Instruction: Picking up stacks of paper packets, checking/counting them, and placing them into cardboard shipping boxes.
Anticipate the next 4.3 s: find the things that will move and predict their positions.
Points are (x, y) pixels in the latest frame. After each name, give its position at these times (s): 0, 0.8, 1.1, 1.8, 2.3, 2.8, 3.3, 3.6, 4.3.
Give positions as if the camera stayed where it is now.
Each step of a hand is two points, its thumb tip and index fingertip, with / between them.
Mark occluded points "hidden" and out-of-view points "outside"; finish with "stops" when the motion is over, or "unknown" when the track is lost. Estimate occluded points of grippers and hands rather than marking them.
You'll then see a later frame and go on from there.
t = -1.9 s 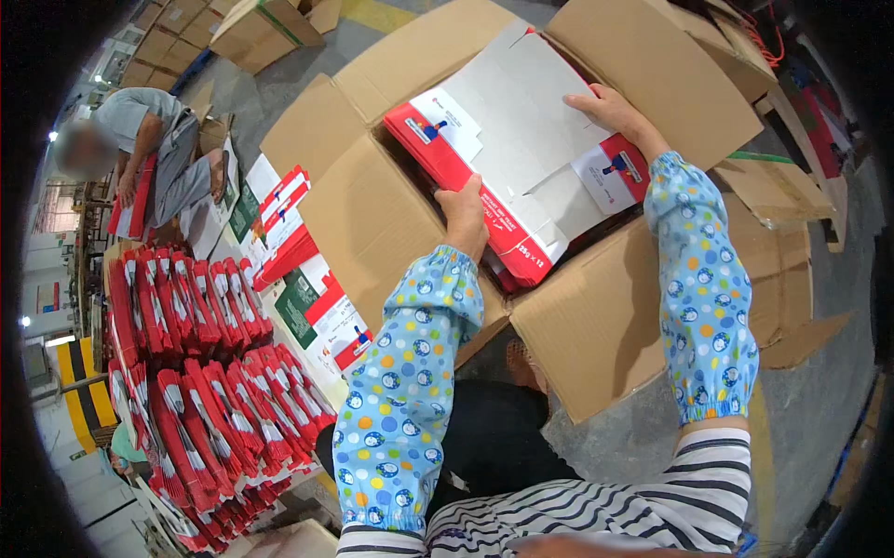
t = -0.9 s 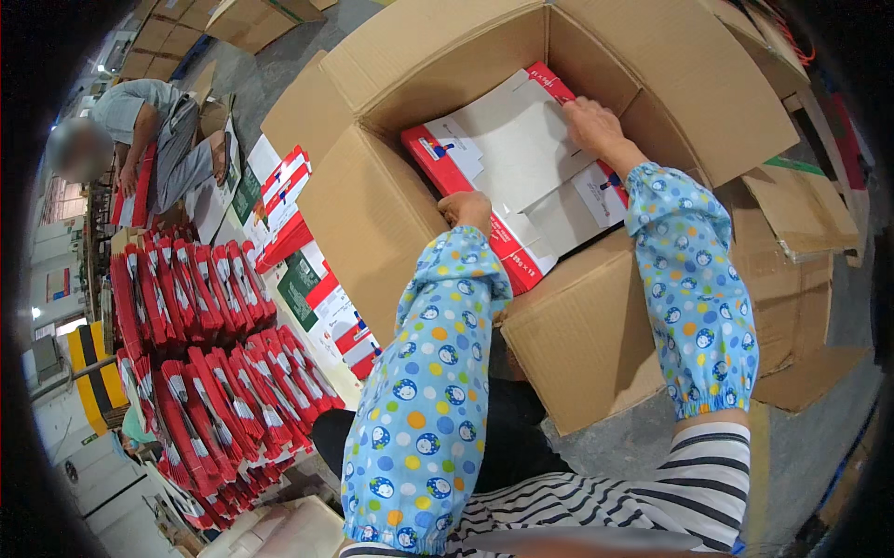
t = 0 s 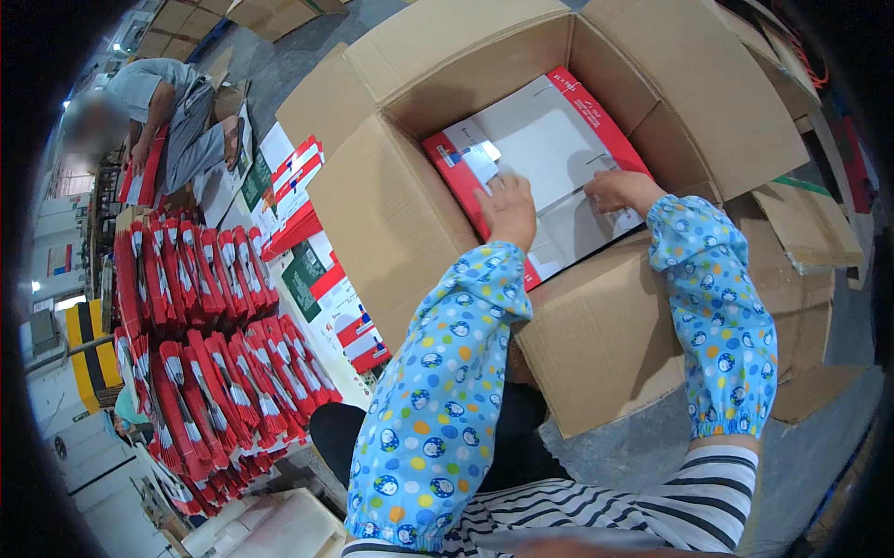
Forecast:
tied bundle of flat red and white cartons: (349, 318) (349, 318) (349, 318) (365, 304) (364, 307) (304, 360) (208, 522) outside (331, 524)
tied bundle of flat red and white cartons: hidden (365, 306) (365, 306) (426, 265) (424, 275) (402, 305) (244, 325) (116, 336) (387, 470)
left hand: (509, 195)/(501, 173) (265, 359)/(259, 346) (328, 385)/(317, 377) (366, 282)/(347, 253) (366, 291)/(347, 261) (317, 356)/(301, 335) (260, 509)/(250, 522) (255, 533)/(246, 532) (349, 505)/(359, 476)
right hand: (605, 206)/(594, 200) (464, 392)/(446, 361) (412, 353)/(411, 340) (443, 275)/(464, 263) (435, 282)/(454, 275) (411, 305)/(422, 294) (291, 365)/(295, 340) (247, 474)/(252, 452) (435, 511)/(433, 476)

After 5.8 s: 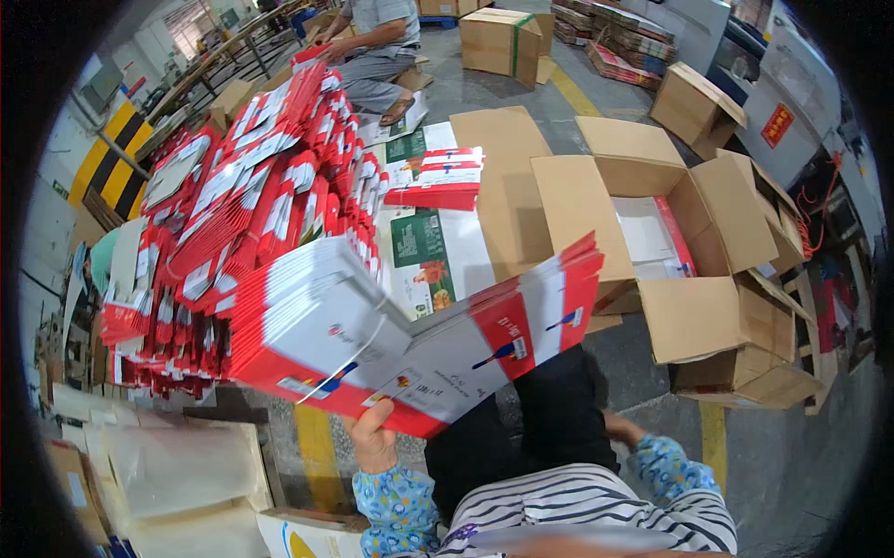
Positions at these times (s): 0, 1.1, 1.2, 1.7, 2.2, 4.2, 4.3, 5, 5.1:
tied bundle of flat red and white cartons: (384, 321) (394, 281) (401, 291) (439, 368) (502, 286) (483, 339) (485, 339) (469, 348) (464, 349)
tied bundle of flat red and white cartons: (416, 356) (422, 316) (431, 328) (448, 403) (502, 340) (516, 337) (518, 338) (507, 340) (509, 339)
left hand: (385, 406)/(357, 364) (388, 371)/(363, 331) (396, 382)/(371, 339) (440, 417)/(416, 371) (524, 368)/(525, 332) (486, 339)/(452, 299) (503, 334)/(467, 289) (474, 268)/(451, 261) (460, 253)/(439, 249)
right hand: (584, 420)/(585, 428) (595, 399)/(595, 393) (625, 330)/(617, 322) (600, 360)/(605, 323) (549, 303)/(554, 273) (505, 364)/(505, 327) (528, 358)/(528, 319) (532, 354)/(522, 321) (532, 350)/(522, 319)

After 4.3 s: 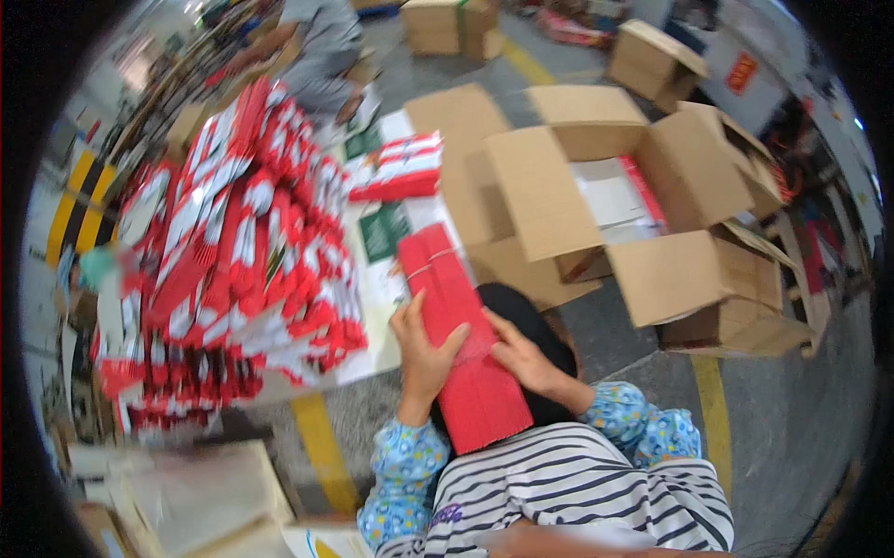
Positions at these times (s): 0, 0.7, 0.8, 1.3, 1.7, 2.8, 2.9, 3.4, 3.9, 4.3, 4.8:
tied bundle of flat red and white cartons: (446, 339) (433, 350) (430, 351) (439, 344) (432, 343) stops
left hand: (461, 331)/(419, 295) (425, 272)/(404, 268) (411, 259)/(392, 258) (423, 264)/(396, 257) (478, 331)/(425, 291) (471, 344)/(422, 298) stops
right hand: (490, 349)/(483, 312) (491, 346)/(479, 315) (491, 342)/(478, 313) (489, 341)/(477, 314) (485, 349)/(472, 316) (503, 368)/(502, 339) (502, 369)/(499, 342) (493, 377)/(499, 361) (512, 363)/(507, 350) (492, 384)/(494, 357) (511, 363)/(502, 356)

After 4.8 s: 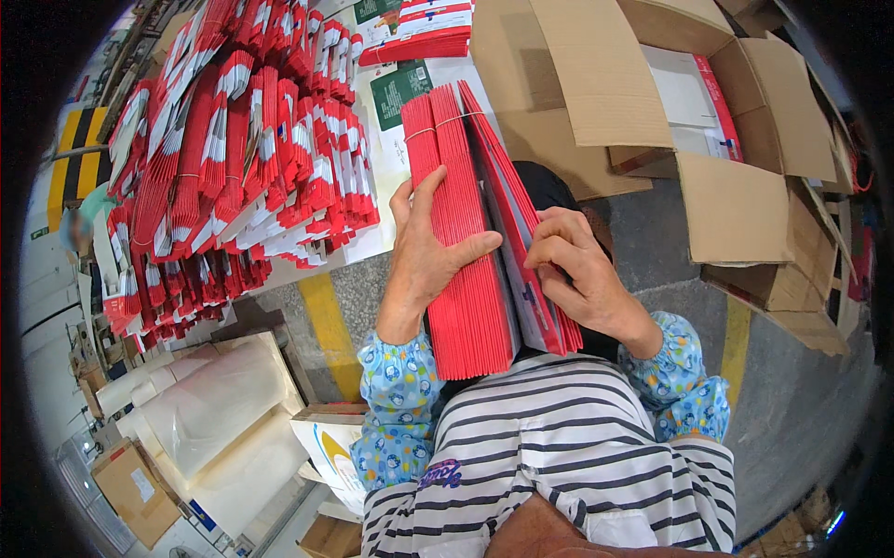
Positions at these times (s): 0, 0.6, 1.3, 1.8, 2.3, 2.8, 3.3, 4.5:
tied bundle of flat red and white cartons: (496, 226) (496, 226) (502, 225) (509, 222) (507, 224) (512, 223) (517, 222) (523, 220)
right hand: (546, 274)/(535, 264) (514, 294)/(514, 252) (536, 280)/(543, 264) (557, 277)/(539, 256) (511, 302)/(518, 268) (531, 288)/(523, 270) (526, 286)/(523, 259) (524, 287)/(543, 278)

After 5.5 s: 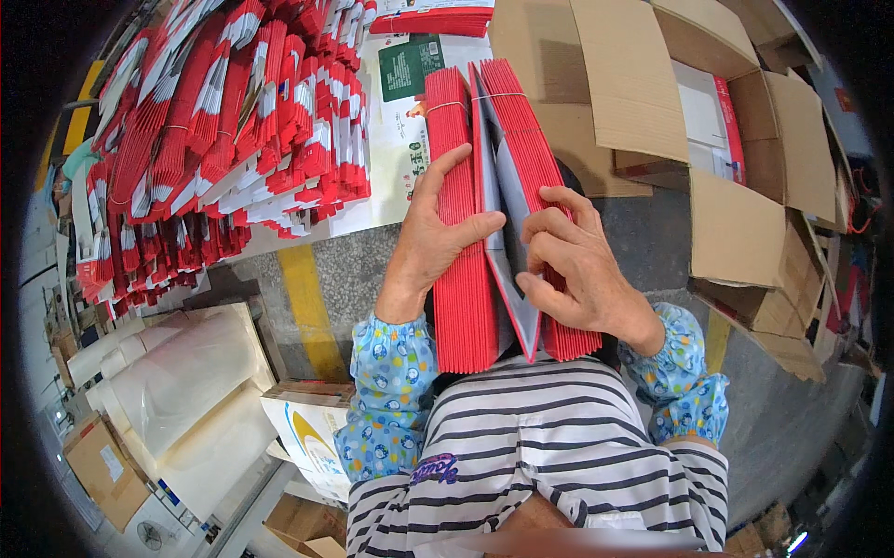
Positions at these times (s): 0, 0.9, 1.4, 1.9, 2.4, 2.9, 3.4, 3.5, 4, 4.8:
right hand: (529, 284)/(546, 272) (533, 271)/(539, 242) (516, 288)/(513, 254) (512, 287)/(494, 255) (519, 279)/(530, 258) (506, 296)/(486, 251) (520, 277)/(538, 261) (518, 281)/(532, 259) (508, 292)/(498, 256) (506, 296)/(484, 250)

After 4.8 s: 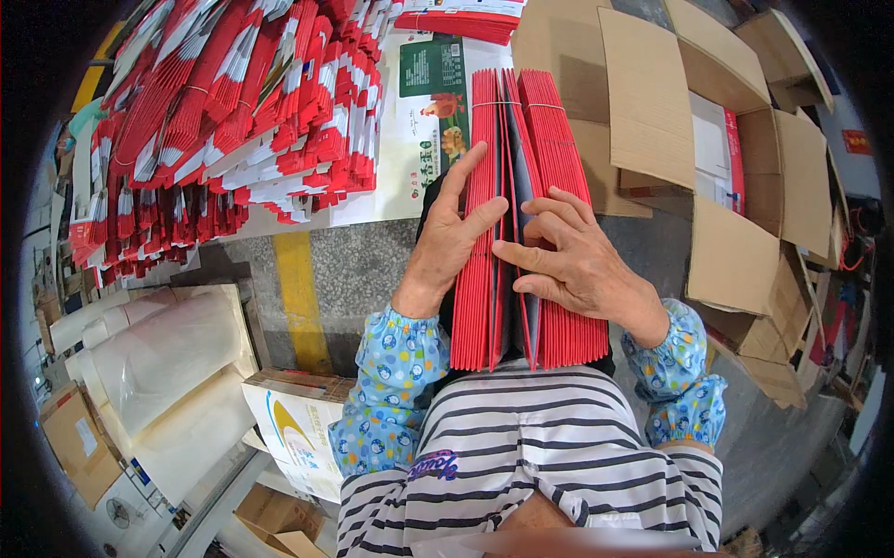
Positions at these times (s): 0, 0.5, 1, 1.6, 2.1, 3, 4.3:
left hand: (507, 203)/(484, 147) (506, 205)/(487, 149) (507, 203)/(488, 148) (510, 207)/(492, 149) (502, 201)/(487, 150) (496, 199)/(478, 153) (496, 199)/(491, 163)
right hand: (518, 297)/(501, 249) (517, 289)/(512, 253) (518, 290)/(516, 256) (517, 296)/(501, 253) (520, 296)/(507, 253) (520, 295)/(519, 256) (512, 300)/(495, 248)

